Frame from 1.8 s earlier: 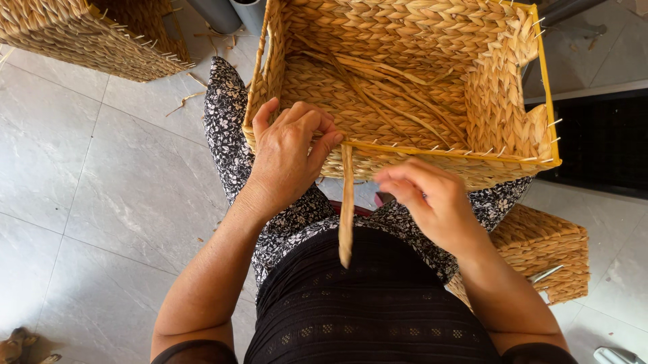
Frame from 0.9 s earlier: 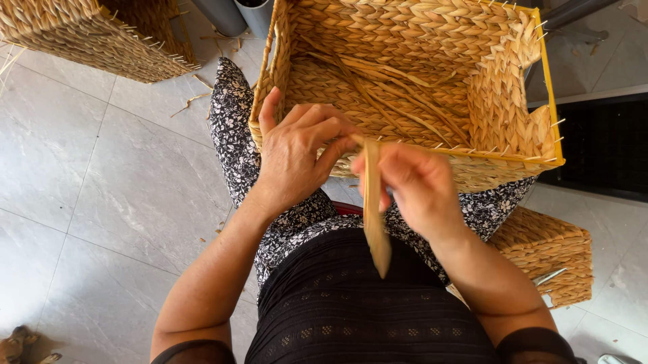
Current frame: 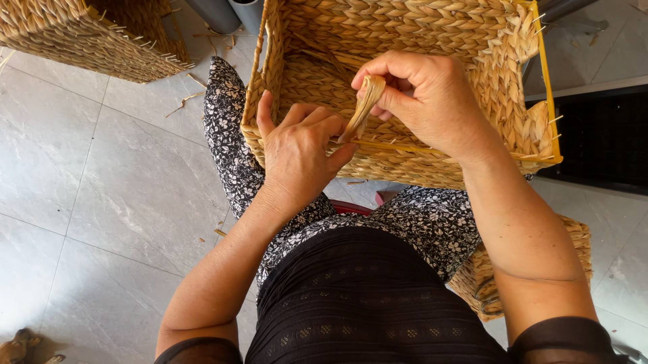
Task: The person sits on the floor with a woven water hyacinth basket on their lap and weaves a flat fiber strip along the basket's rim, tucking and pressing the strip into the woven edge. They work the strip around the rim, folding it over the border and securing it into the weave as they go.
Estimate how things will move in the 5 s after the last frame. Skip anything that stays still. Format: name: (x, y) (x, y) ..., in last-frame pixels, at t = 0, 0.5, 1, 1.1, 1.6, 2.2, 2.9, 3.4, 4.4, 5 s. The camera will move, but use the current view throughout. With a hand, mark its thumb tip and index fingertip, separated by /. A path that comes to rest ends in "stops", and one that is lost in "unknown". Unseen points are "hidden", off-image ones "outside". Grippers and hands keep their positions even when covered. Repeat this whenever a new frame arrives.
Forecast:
flat fiber strip: (373, 83) (371, 80) (367, 92) (366, 94) (361, 191) (365, 217) (381, 69) (367, 83) (360, 115) (361, 191)
left hand: (351, 145)/(343, 136) (349, 149)/(340, 133) (345, 131)/(340, 132) (345, 129)/(339, 133) (352, 127)/(340, 135) (341, 145)/(356, 138) (354, 146)/(351, 138) (351, 146)/(344, 134) (352, 135)/(345, 134) (353, 136)/(342, 138)
right hand: (363, 89)/(356, 82) (364, 98)/(354, 84) (373, 153)/(374, 139) (361, 168)/(365, 159) (378, 182)/(359, 176) (359, 223)/(355, 212) (378, 65)/(365, 51) (373, 83)/(366, 76) (359, 169)/(362, 159) (369, 189)/(356, 180)

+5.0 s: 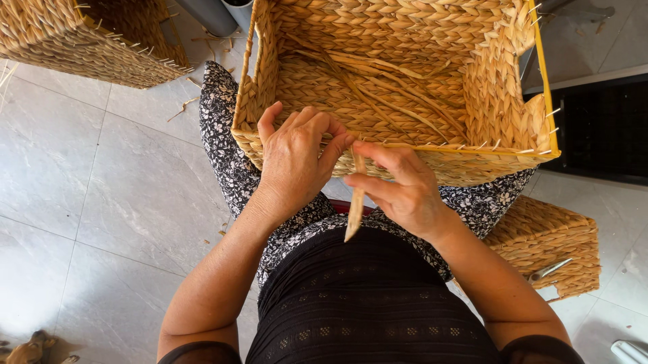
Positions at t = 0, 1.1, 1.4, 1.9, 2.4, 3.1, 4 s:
flat fiber strip: (357, 190) (379, 81) (378, 86) (371, 101) (370, 111) (370, 174) (377, 198)
left hand: (348, 135)/(337, 137) (358, 142)/(355, 131) (362, 149)/(352, 136) (359, 151)/(347, 138) (354, 150)/(348, 137) (354, 131)/(346, 135) (353, 144)/(360, 140)
right hand: (367, 188)/(352, 179) (392, 64)/(381, 54) (384, 87)/(377, 80) (379, 100)/(373, 94) (377, 113)/(374, 109) (375, 197)/(379, 190) (373, 206)/(370, 198)

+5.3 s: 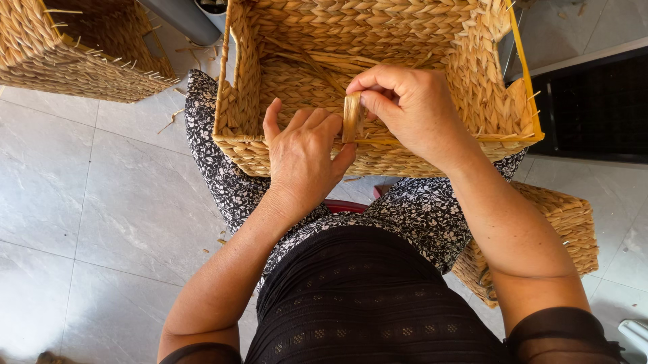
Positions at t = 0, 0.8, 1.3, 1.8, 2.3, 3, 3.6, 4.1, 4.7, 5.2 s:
flat fiber strip: (352, 101) (355, 127) (379, 170) (387, 161) (365, 87) (365, 106) (361, 122) (366, 128) (389, 155) (377, 113)
left hand: (350, 145)/(339, 136) (350, 132)/(342, 132) (352, 134)/(343, 130) (346, 140)/(352, 135) (358, 127)/(349, 134) (363, 143)/(352, 133) (359, 150)/(347, 128) (354, 124)/(343, 129) (354, 143)/(356, 136) (363, 142)/(361, 134)
right hand: (359, 97)/(351, 89) (374, 132)/(374, 115) (391, 188)/(394, 182) (379, 169)/(373, 158) (364, 93)/(366, 52) (371, 106)/(360, 96) (370, 121)/(373, 113) (379, 138)/(382, 118) (410, 161)/(420, 162) (383, 85)/(390, 92)

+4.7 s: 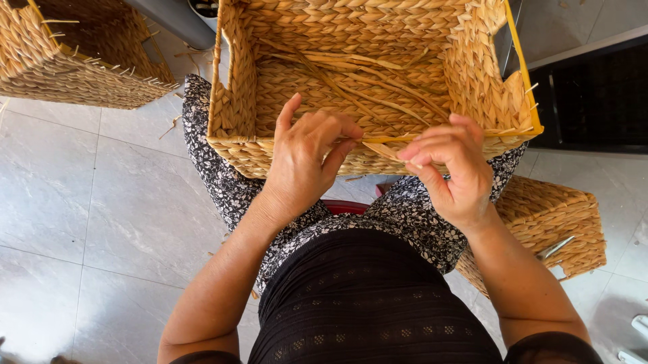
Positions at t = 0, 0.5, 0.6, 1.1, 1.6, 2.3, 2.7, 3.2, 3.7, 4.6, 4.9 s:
flat fiber strip: (386, 153) (372, 111) (368, 105) (364, 115) (361, 126) (367, 137) (376, 148) (387, 150) (386, 123) (371, 137) (373, 139)
left hand: (351, 142)/(353, 135) (359, 140)/(358, 132) (367, 135)/(353, 134) (363, 145)/(352, 133) (358, 144)/(344, 126) (368, 130)/(353, 133) (369, 136)/(352, 129) (358, 148)/(373, 134) (379, 135)/(368, 130) (374, 150)/(365, 124) (371, 143)/(368, 126)
right hand: (407, 158)/(417, 159) (378, 83)/(384, 90) (375, 78)/(378, 77) (371, 113)/(363, 104) (369, 120)/(371, 112) (374, 156)/(383, 136) (373, 152)/(381, 155) (400, 147)/(412, 150) (391, 115)/(390, 105) (382, 136)/(382, 125) (384, 138)/(384, 133)

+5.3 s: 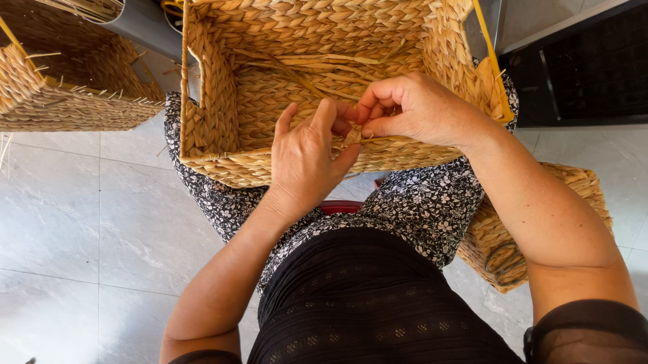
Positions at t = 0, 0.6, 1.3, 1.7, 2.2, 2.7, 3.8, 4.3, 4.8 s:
woven basket with yellow rim: (338, 78) (337, 78) (338, 76) (338, 75) (331, 84) (336, 86) (351, 90) (343, 94) (317, 109)
flat fiber strip: (354, 134) (353, 143) (359, 150) (353, 143) hidden hidden hidden hidden (358, 143)
long flat fiber strip: hidden hidden hidden hidden hidden hidden (597, 61) (506, 101) (457, 128)
left hand: (356, 147)/(345, 116) (352, 151)/(347, 131) (346, 150)/(352, 134) (354, 152)/(352, 139) (356, 156)/(361, 150) (363, 170)/(368, 167) (381, 119)/(376, 114) (369, 109)/(365, 99) (341, 135)/(354, 124)
right hand: (365, 134)/(363, 124) (363, 140)/(358, 133) (364, 155)/(369, 148) (359, 140)/(368, 136) (386, 66)/(382, 60) (362, 94)/(372, 84) (578, 85)/(575, 54) (562, 82)/(552, 76) (507, 133)/(509, 123)

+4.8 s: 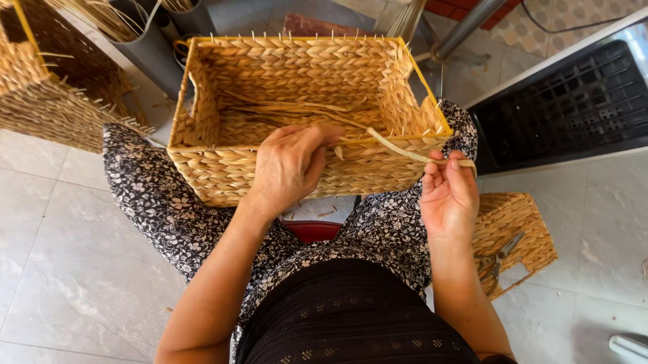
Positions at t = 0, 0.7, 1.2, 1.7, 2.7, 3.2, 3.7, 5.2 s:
woven basket with yellow rim: (306, 119) (307, 114) (308, 116) (308, 116) (306, 118) (295, 128) (303, 120) (311, 113)
long flat fiber strip: (417, 157) (410, 156) (410, 167) (377, 162) (362, 49) (350, 29) (354, 59) (326, 86)
left hand: (324, 145)/(336, 133) (341, 149)/(337, 139) (342, 149)/(338, 144) (340, 143)/(335, 144) (343, 144)/(335, 140) (319, 145)/(312, 146) (330, 144)/(323, 144) (332, 143)/(321, 146)
right hand: (456, 160)/(457, 152) (444, 153)/(441, 146) (364, 184)/(370, 171) (356, 157)/(364, 143) (361, 4)/(350, 16) unknown

